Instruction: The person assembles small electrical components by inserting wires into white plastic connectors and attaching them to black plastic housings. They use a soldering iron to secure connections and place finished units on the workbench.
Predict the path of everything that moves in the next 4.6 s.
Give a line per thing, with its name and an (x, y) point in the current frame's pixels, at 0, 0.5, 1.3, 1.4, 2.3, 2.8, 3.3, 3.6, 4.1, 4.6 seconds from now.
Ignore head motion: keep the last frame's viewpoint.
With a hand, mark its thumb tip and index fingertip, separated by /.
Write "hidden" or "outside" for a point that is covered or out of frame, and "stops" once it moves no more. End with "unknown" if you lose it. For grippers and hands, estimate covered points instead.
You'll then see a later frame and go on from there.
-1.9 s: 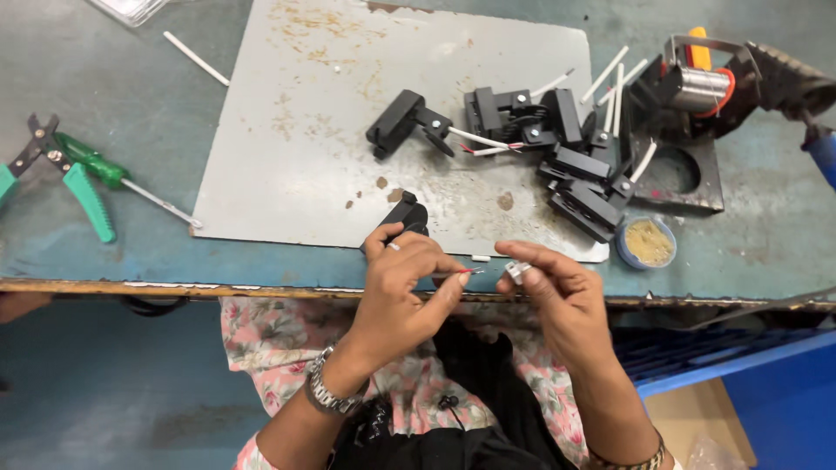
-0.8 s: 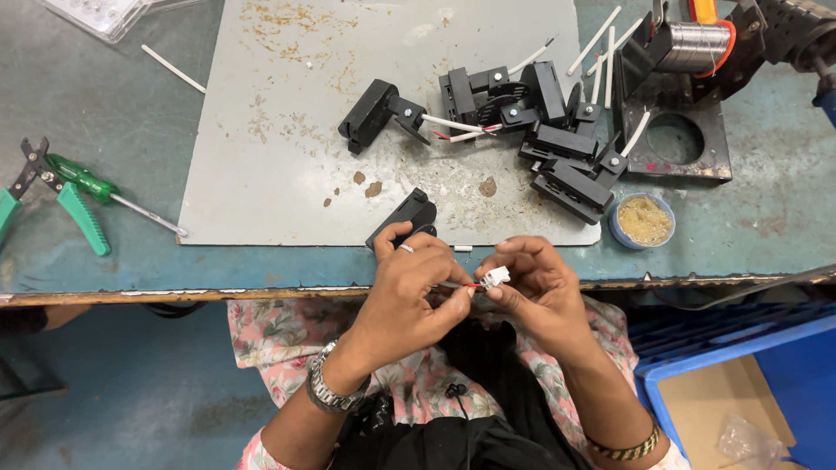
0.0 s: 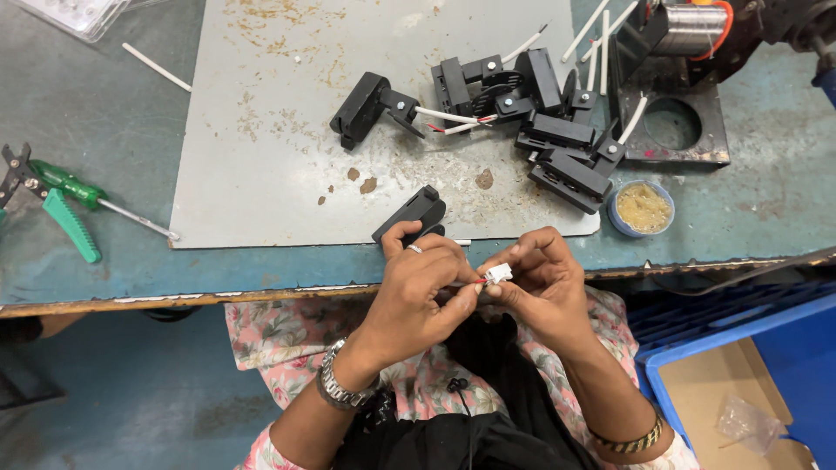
black plastic housing with white cable: (414, 215) (412, 212) (412, 213) (413, 214) (400, 212) (403, 209) (400, 206) (398, 199) (400, 192) (399, 182)
small white plastic connector: (498, 273) (505, 274) (505, 281) (502, 282) (498, 270) (494, 261) (488, 236) (490, 221) (475, 234) hidden
left hand: (473, 291)/(470, 287) (479, 287)/(478, 281) (479, 295)/(467, 294) (481, 295)/(469, 296) (470, 280)/(464, 279) (475, 270)/(470, 269) (415, 244)/(395, 210) (360, 216)/(314, 178) (362, 208)/(320, 176) (376, 212)/(342, 181)
right hand: (495, 284)/(516, 254) (512, 287)/(510, 265) (507, 291)/(514, 274) (503, 292)/(513, 276) (502, 278)/(509, 250) (496, 269)/(504, 261) (493, 238)/(488, 217) (489, 221)/(474, 212) (457, 249)/(446, 225) (445, 231)/(447, 222)

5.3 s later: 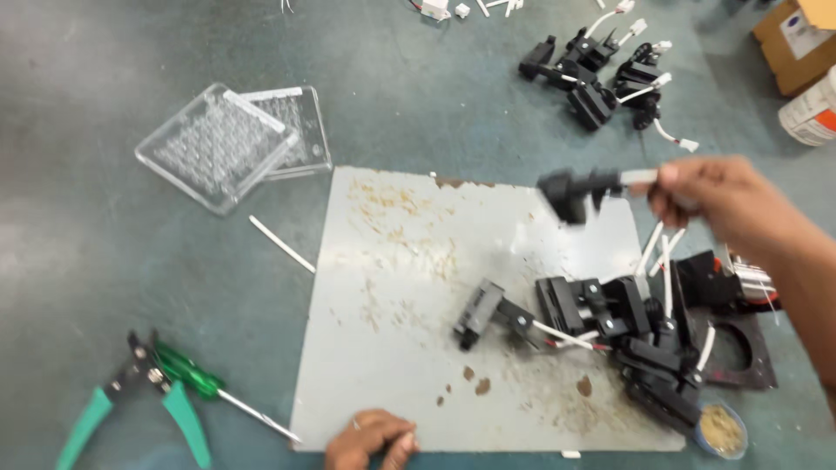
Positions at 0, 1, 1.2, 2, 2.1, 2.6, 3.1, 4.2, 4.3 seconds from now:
black plastic housing with white cable: (489, 313) (489, 313) (489, 313) (489, 313) (489, 313) (474, 301) (481, 371) hidden hidden
small white plastic connector: (462, 10) (462, 10) (474, 37) (669, 356) (669, 366) outside outside hidden hidden
left hand: (410, 431)/(408, 426) (456, 398)/(452, 358) (454, 406)/(454, 382) (453, 369)/(426, 310) (458, 363)/(440, 313) (573, 331)/(573, 316) (538, 394)/(534, 376) outside outside

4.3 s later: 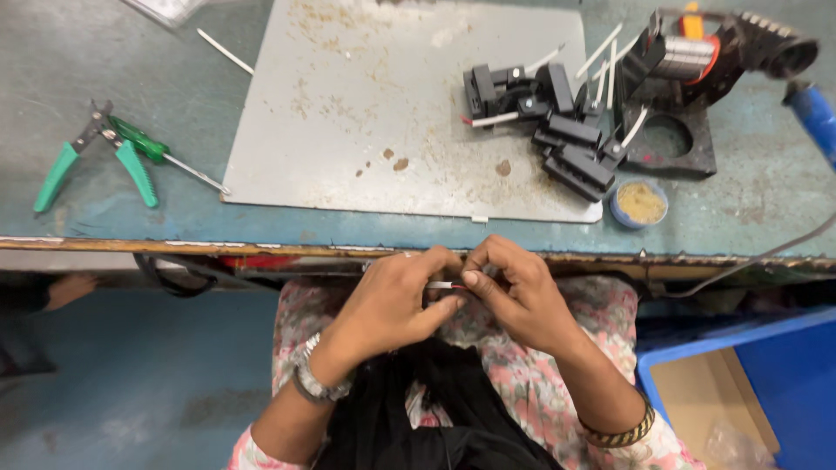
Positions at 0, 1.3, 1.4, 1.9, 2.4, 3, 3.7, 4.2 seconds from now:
small white plastic connector: hidden (504, 170) (528, 180) stops
blue-handled soldering iron: (814, 115) hidden hidden hidden hidden (625, 368) (647, 348) (645, 347)
left hand: (454, 297)/(451, 273) (448, 322)/(447, 324) (448, 321)/(446, 324) (469, 325)/(466, 329) (475, 310)/(469, 316) (483, 307)/(475, 316) stops
right hand: (466, 276)/(475, 277) (513, 192)/(506, 178) (524, 194)/(518, 179) (803, 150)/(793, 163) unknown

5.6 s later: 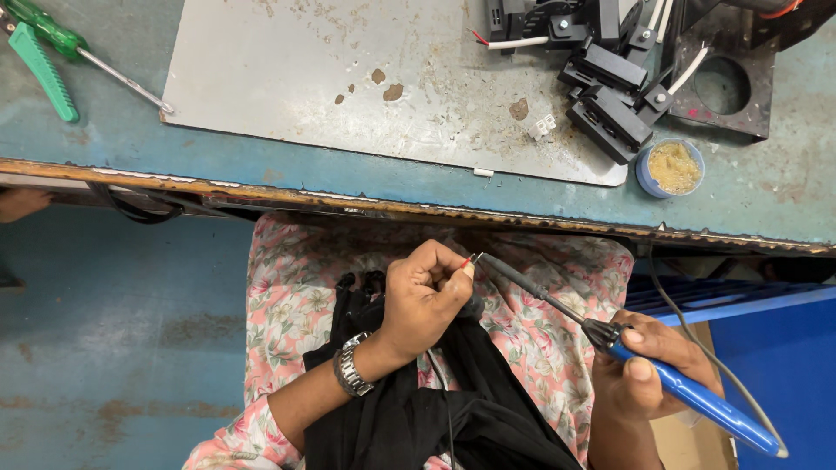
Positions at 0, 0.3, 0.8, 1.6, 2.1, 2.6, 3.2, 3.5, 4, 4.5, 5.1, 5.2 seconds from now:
black plastic housing with white cable: (470, 305) (470, 307) (462, 294) (479, 298) (451, 297) (451, 309) (426, 281) (413, 266) (430, 255) stops
blue-handled soldering iron: (643, 362) (643, 368) (640, 359) (619, 345) (636, 348) (626, 350) (629, 313) (629, 259) (622, 210) (611, 177) (613, 142) (636, 137)
left hand: (468, 268)/(464, 273) (471, 272)/(465, 275) (461, 260)/(455, 265) (454, 241)/(450, 255) (455, 253)/(453, 259) (459, 257)/(455, 263) (448, 233)/(447, 238) (449, 181)/(448, 186) (446, 166)/(437, 170) (449, 160)/(434, 178) stops
right hand: (641, 358)/(639, 340) (634, 358)/(638, 339) (633, 352)/(640, 332) (595, 335)/(606, 313) (616, 334)/(625, 312) (600, 338)/(608, 316) (601, 302)/(604, 280) (593, 245)/(599, 228) (589, 208)/(592, 195) (567, 188)/(570, 176) (548, 165)/(548, 153) (563, 159)/(562, 145)

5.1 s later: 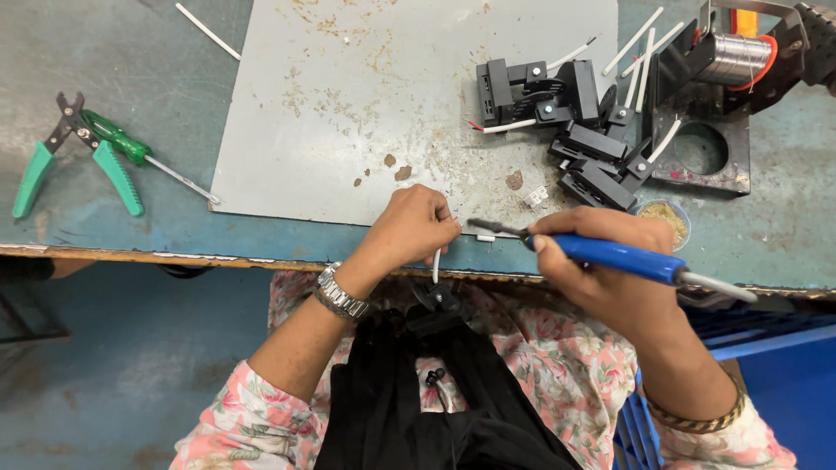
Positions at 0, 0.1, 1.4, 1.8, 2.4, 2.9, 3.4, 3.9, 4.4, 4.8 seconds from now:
black plastic housing with white cable: (438, 308) (438, 308) (430, 331) (402, 341) (334, 217) (374, 211) (379, 212) stops
small white plastic connector: (537, 196) (537, 196) (537, 196) (567, 179) (527, 213) (495, 254) (489, 262) stops
blue-handled soldering iron: (581, 249) (599, 247) hidden outside stops
left hand: (455, 225)/(443, 238) (455, 224)/(443, 238) (439, 280)/(442, 283) (395, 307)/(398, 309) (412, 257)/(406, 249) (454, 272)/(449, 262) (462, 275)/(453, 271) (472, 279)/(466, 272) (467, 279)/(461, 269) (467, 274)/(466, 264)
right hand: (542, 237)/(541, 225) (555, 232)/(553, 219) outside (592, 170)/(593, 154) (544, 205)/(534, 190) (499, 267)/(502, 242) (492, 276)/(496, 250) (489, 272)/(521, 234) (486, 274)/(495, 243) (483, 274)/(495, 254)

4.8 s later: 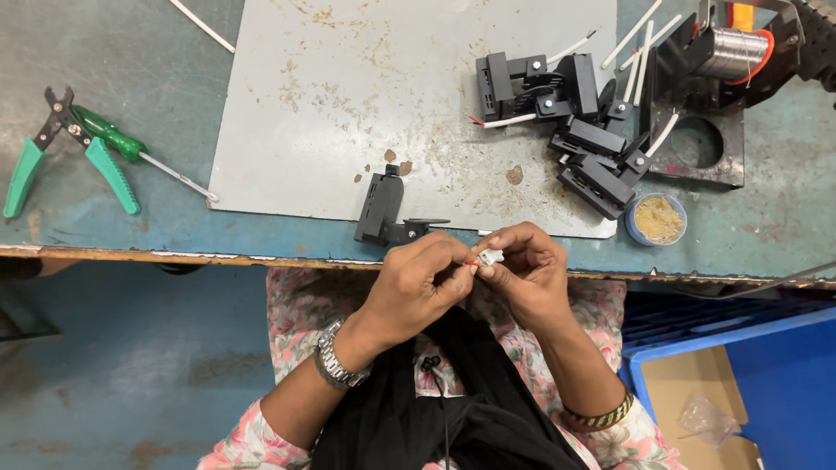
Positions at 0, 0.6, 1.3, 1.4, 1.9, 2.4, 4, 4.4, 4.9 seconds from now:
left hand: (468, 269)/(467, 259) (480, 259)/(478, 250) (475, 276)/(467, 267) (474, 277)/(467, 270) (479, 274)/(472, 270) (479, 265)/(476, 259) outside (666, 450)/(728, 418) outside
right hand: (483, 268)/(495, 248) (497, 258)/(494, 238) (501, 272)/(499, 257) (500, 274)/(498, 256) (496, 268)/(521, 261) (495, 263)/(499, 248) (503, 248)/(510, 239) (501, 248)/(507, 237) (502, 239)/(505, 233)

